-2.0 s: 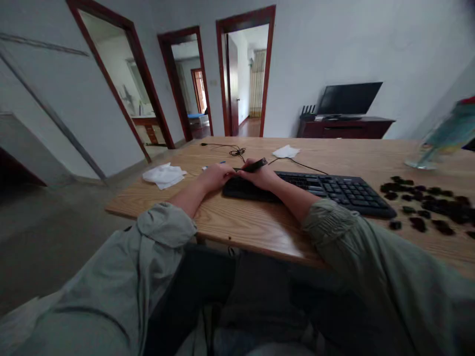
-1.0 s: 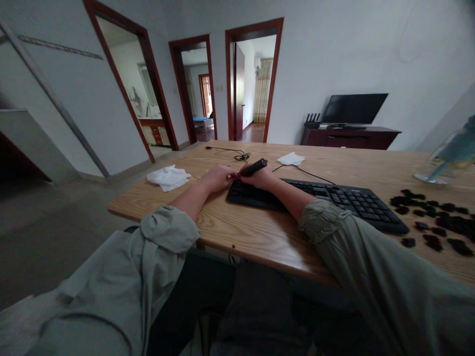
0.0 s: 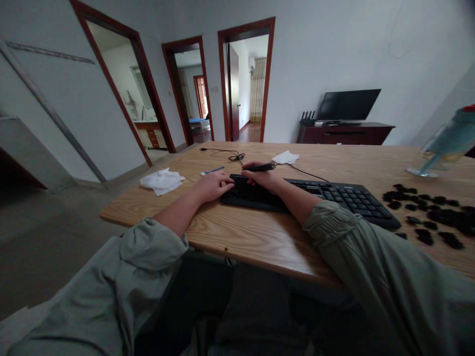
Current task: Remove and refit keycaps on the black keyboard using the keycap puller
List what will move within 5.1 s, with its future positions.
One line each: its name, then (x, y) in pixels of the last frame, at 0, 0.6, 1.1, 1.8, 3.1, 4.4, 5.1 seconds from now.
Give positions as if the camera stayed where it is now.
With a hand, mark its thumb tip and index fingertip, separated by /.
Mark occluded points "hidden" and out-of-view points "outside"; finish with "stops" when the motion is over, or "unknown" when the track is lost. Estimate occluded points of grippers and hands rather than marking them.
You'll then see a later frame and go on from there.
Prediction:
black keycap puller: (260, 167) (255, 163) (254, 166) (250, 162) (250, 169) (250, 185) (251, 183)
right hand: (241, 171)/(241, 169) (238, 172)/(242, 178) (237, 175)/(238, 177) (238, 175)/(236, 169) (238, 175)/(242, 174) (241, 189)/(242, 185) (240, 186)/(243, 184)

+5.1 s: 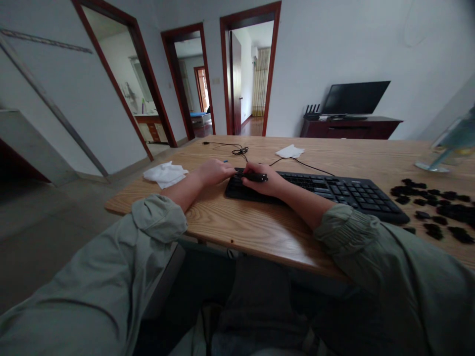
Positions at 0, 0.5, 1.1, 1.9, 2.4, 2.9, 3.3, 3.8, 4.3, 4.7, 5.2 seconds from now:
black keycap puller: (255, 177) (267, 166) (283, 156) (349, 151) (350, 151) (351, 152) (333, 157) (330, 235) (319, 241) (323, 252) (246, 217)
small black keycap: hidden hidden hidden hidden hidden (233, 162) (266, 147) (358, 162) hidden hidden hidden
left hand: (229, 176)/(231, 178) (232, 173)/(231, 173) (240, 174)/(238, 172) (252, 173)/(248, 165) unknown
right hand: (244, 181)/(246, 178) (250, 169)/(251, 166) (262, 157)/(264, 158) (324, 147)/(323, 149) (327, 147)/(326, 150) (327, 148)/(326, 150) (320, 159)/(318, 149) (334, 222)/(313, 212) (326, 227)/(310, 218) (346, 249)/(320, 232) (387, 338)/(394, 308)

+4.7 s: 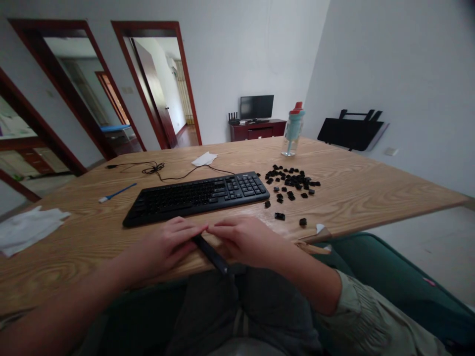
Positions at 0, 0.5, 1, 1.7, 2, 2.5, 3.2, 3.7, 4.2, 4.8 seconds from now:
black keycap puller: (211, 253) (138, 251) (65, 249) stops
wide black keycap: (279, 216) (279, 216) (279, 216) (279, 216) (279, 216) (279, 216) (280, 216) (253, 199) (220, 172) (218, 174)
right hand: (223, 243)/(206, 236) (283, 286)/(287, 259) (272, 283)/(269, 265) (264, 293)/(262, 274) (266, 311)/(261, 286) (312, 265)/(302, 240) (286, 222)/(282, 216) (254, 203)/(250, 203) (218, 170)/(217, 175) (220, 176)/(215, 173)

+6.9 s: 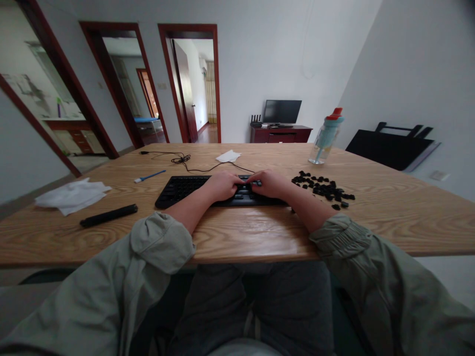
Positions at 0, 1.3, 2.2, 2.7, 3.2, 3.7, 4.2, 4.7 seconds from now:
small black keycap: hidden hidden (323, 220) (323, 220) (316, 213) (311, 210) hidden hidden
left hand: (235, 187)/(246, 185) (238, 186)/(245, 184) (233, 180)/(252, 166) outside unknown
right hand: (254, 187)/(245, 185) (254, 185)/(247, 184) (296, 157)/(282, 149) (344, 224)/(339, 220) (304, 216)/(300, 209) (296, 210)/(295, 211) (300, 218)/(301, 222) (306, 174)/(302, 173)

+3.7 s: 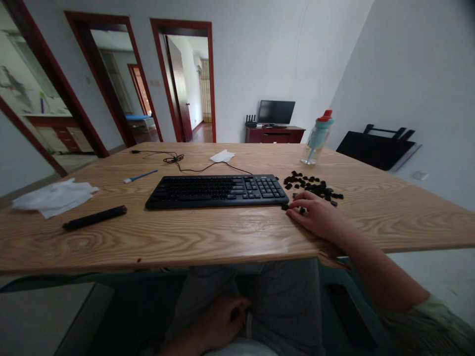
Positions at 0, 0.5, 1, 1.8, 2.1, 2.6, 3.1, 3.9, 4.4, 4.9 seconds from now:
small black keycap: hidden hidden (295, 174) (283, 171) (283, 171) (281, 176) (280, 174) (278, 177) (285, 182) (274, 181)
left hand: (240, 323)/(253, 308) (241, 320)/(253, 309) (241, 315)/(253, 311) (240, 315)/(250, 310) (240, 316)/(251, 311) (240, 316)/(250, 313) (239, 319)/(252, 315) (237, 319)/(250, 314) (237, 318)/(249, 313) (236, 332)/(255, 324)
right hand: (288, 211)/(287, 211) (292, 219)/(293, 222) (298, 174)/(294, 174) (281, 168)/(283, 170) (280, 169)/(280, 172) (279, 175)/(279, 177) (281, 173)/(276, 173) (277, 179)/(275, 176) (283, 183)/(283, 183) (271, 180)/(271, 180)

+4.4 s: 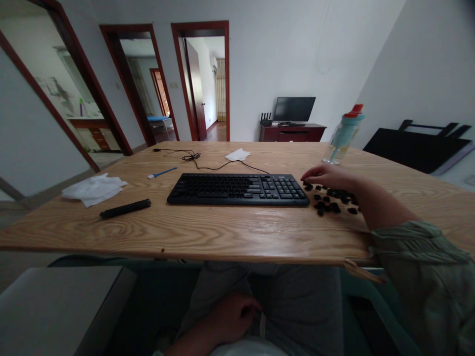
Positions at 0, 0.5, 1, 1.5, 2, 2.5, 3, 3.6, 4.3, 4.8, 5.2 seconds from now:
small black keycap: (305, 182) (294, 180) (238, 177) (247, 177) (248, 184) (235, 192) (232, 197) hidden hidden hidden hidden
left hand: (251, 316)/(263, 312) (251, 329)/(270, 324) (235, 189)/(231, 179) (229, 195)/(234, 189) (230, 198)/(233, 196) (230, 197)/(232, 198) (229, 200)/(233, 203) (225, 200)/(234, 197) (210, 172)/(217, 167) stops
right hand: (303, 183)/(302, 183) (291, 180)/(290, 179) (235, 179)/(242, 179) (246, 177)/(246, 179) (249, 182)/(246, 184) (241, 195)/(234, 194) (236, 197)/(232, 199) (274, 152)/(268, 152) (328, 165)/(325, 162) (325, 176)/(317, 172) (318, 176)/(318, 175)

